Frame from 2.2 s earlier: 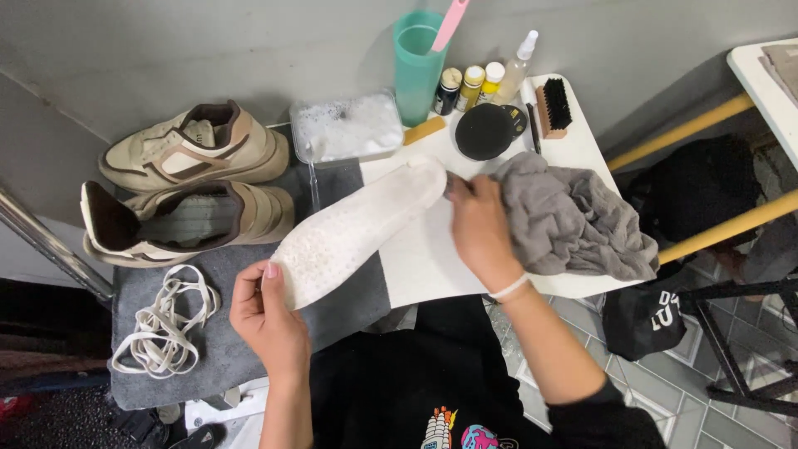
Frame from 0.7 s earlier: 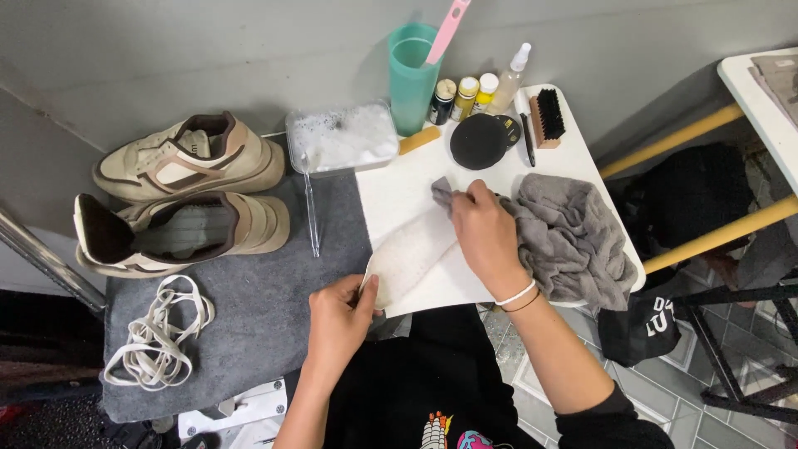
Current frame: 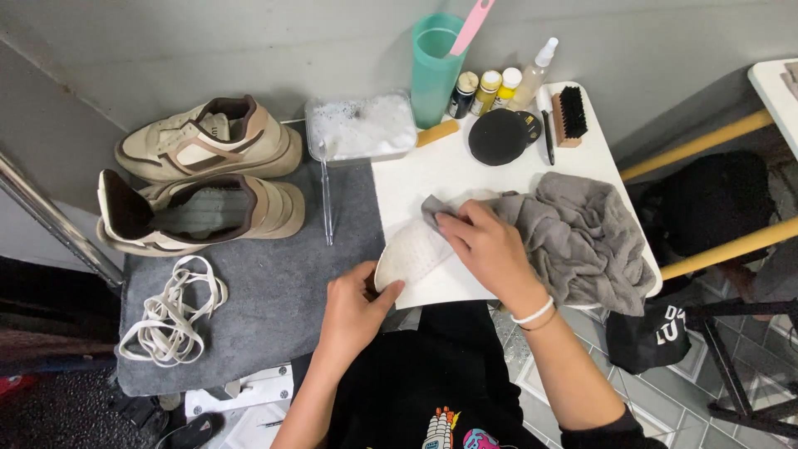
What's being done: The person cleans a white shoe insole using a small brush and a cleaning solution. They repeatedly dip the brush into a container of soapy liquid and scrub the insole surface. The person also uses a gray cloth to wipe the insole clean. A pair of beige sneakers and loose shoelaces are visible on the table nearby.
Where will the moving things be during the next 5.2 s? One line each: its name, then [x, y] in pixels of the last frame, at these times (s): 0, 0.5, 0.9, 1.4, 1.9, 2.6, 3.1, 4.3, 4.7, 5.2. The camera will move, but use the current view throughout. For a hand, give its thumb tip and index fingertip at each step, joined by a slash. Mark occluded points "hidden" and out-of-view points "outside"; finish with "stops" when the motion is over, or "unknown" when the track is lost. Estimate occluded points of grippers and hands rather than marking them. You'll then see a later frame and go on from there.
white shoe insole: [430, 239] [430, 236] [404, 233] [387, 277] [394, 299] [330, 326] [358, 318] [372, 262] stops
gray cloth: [571, 239] [591, 239] [581, 239] [583, 235] [566, 237] stops
small clear toothbrush: [327, 195] [327, 195] [327, 195] [327, 195] [327, 195] [317, 186] [389, 120] [452, 163] [447, 180] [452, 193]
left hand: [397, 286]/[383, 269] [388, 279]/[383, 270] [355, 253]/[359, 250] [371, 216]/[371, 210] [405, 252]/[391, 230] [322, 282]/[322, 293] [358, 270]/[348, 291] [398, 231]/[391, 194] [396, 229]/[394, 201] [399, 233]/[394, 202]
right hand: [444, 227]/[439, 224] [523, 189]/[519, 187] [535, 255]/[551, 221] [540, 253]/[556, 208] [424, 251]/[419, 241] [316, 201]/[321, 209] [407, 126]/[403, 127] [467, 171]/[447, 163] [463, 188]/[446, 189] [460, 196]/[444, 200]

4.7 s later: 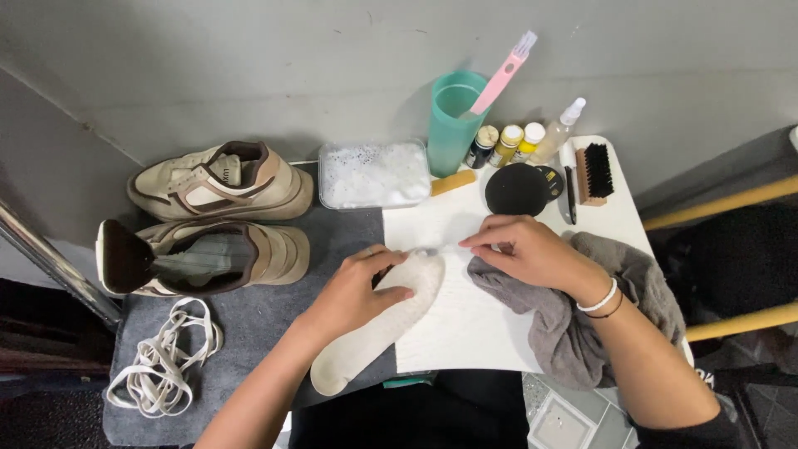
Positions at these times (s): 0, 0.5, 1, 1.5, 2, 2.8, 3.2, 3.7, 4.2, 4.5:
small clear toothbrush: [461, 248] [466, 261] [473, 263] [477, 258] [478, 264] [470, 253] [466, 257] [460, 258] [454, 252] [453, 254]
right hand: [478, 252]/[459, 251] [474, 259]/[457, 262] [476, 261]/[463, 265] [484, 259]/[471, 266] [478, 265]/[470, 274] [477, 255]/[475, 268] [474, 258]/[471, 269] [469, 256]/[468, 269] [465, 252]/[463, 264] [463, 253]/[459, 266]

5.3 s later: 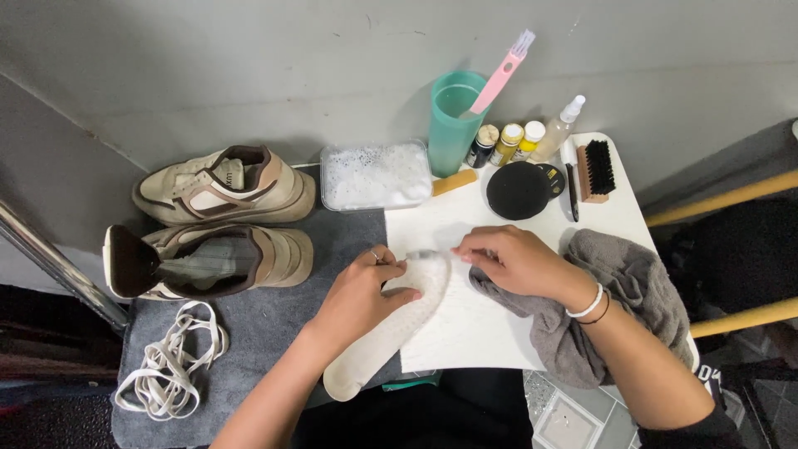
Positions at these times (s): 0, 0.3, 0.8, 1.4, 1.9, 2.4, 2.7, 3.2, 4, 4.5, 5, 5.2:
small clear toothbrush: [456, 253] [454, 251] [456, 249] [470, 257] [472, 262] [471, 252] [476, 265] [476, 266] [470, 255] [464, 261] stops
right hand: [463, 255]/[460, 267] [462, 252]/[460, 264] [464, 249]/[468, 262] [476, 257]/[478, 272] [478, 259]/[478, 273] [477, 253]/[477, 266] [481, 265]/[480, 279] [483, 269]/[481, 282] [474, 254]/[471, 267] [469, 261]/[474, 275] stops

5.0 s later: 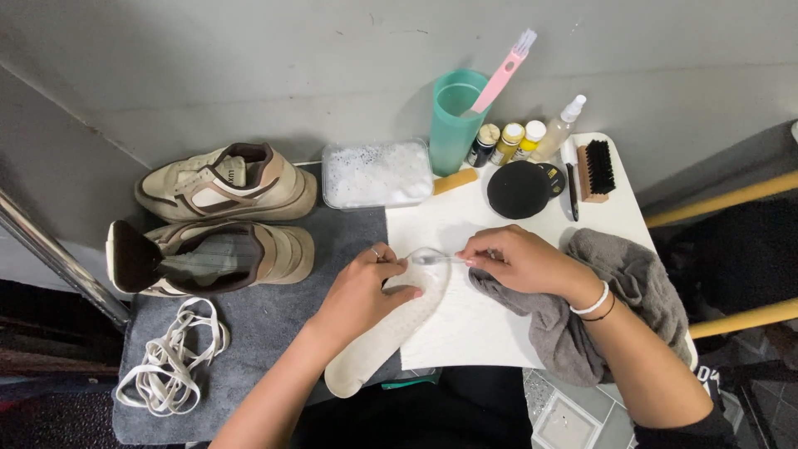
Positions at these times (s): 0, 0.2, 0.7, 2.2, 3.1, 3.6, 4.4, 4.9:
small clear toothbrush: [463, 259] [463, 259] [462, 258] [476, 271] [476, 263] [476, 260] [474, 255] [473, 269]
right hand: [469, 255]/[472, 271] [466, 258]/[473, 272] [465, 256]/[467, 269] [483, 271]/[482, 282] [486, 262]/[480, 274] [485, 261]/[476, 270] [483, 255]/[479, 266] [476, 269]/[477, 286]

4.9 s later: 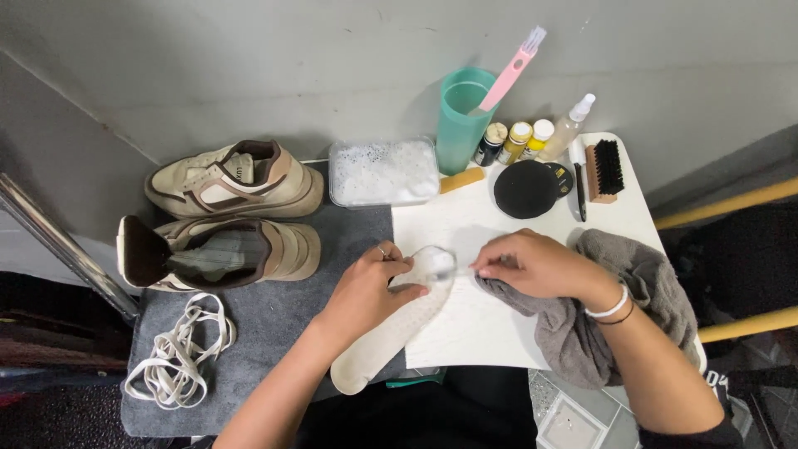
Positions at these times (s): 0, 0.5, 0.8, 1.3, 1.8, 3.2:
white shoe insole: [395, 323] [395, 324] [410, 329] [429, 332] stops
small clear toothbrush: [479, 268] [473, 259] [470, 275] [463, 283] [454, 283] [460, 273]
left hand: [421, 295]/[412, 266] [420, 293]/[411, 265] [423, 291]/[406, 270] [446, 335]/[430, 304] stops
right hand: [482, 268]/[483, 285] [479, 263]/[476, 272] [485, 298]/[474, 273] [466, 294]/[460, 276] [458, 299]/[449, 283] [459, 282]/[453, 275]

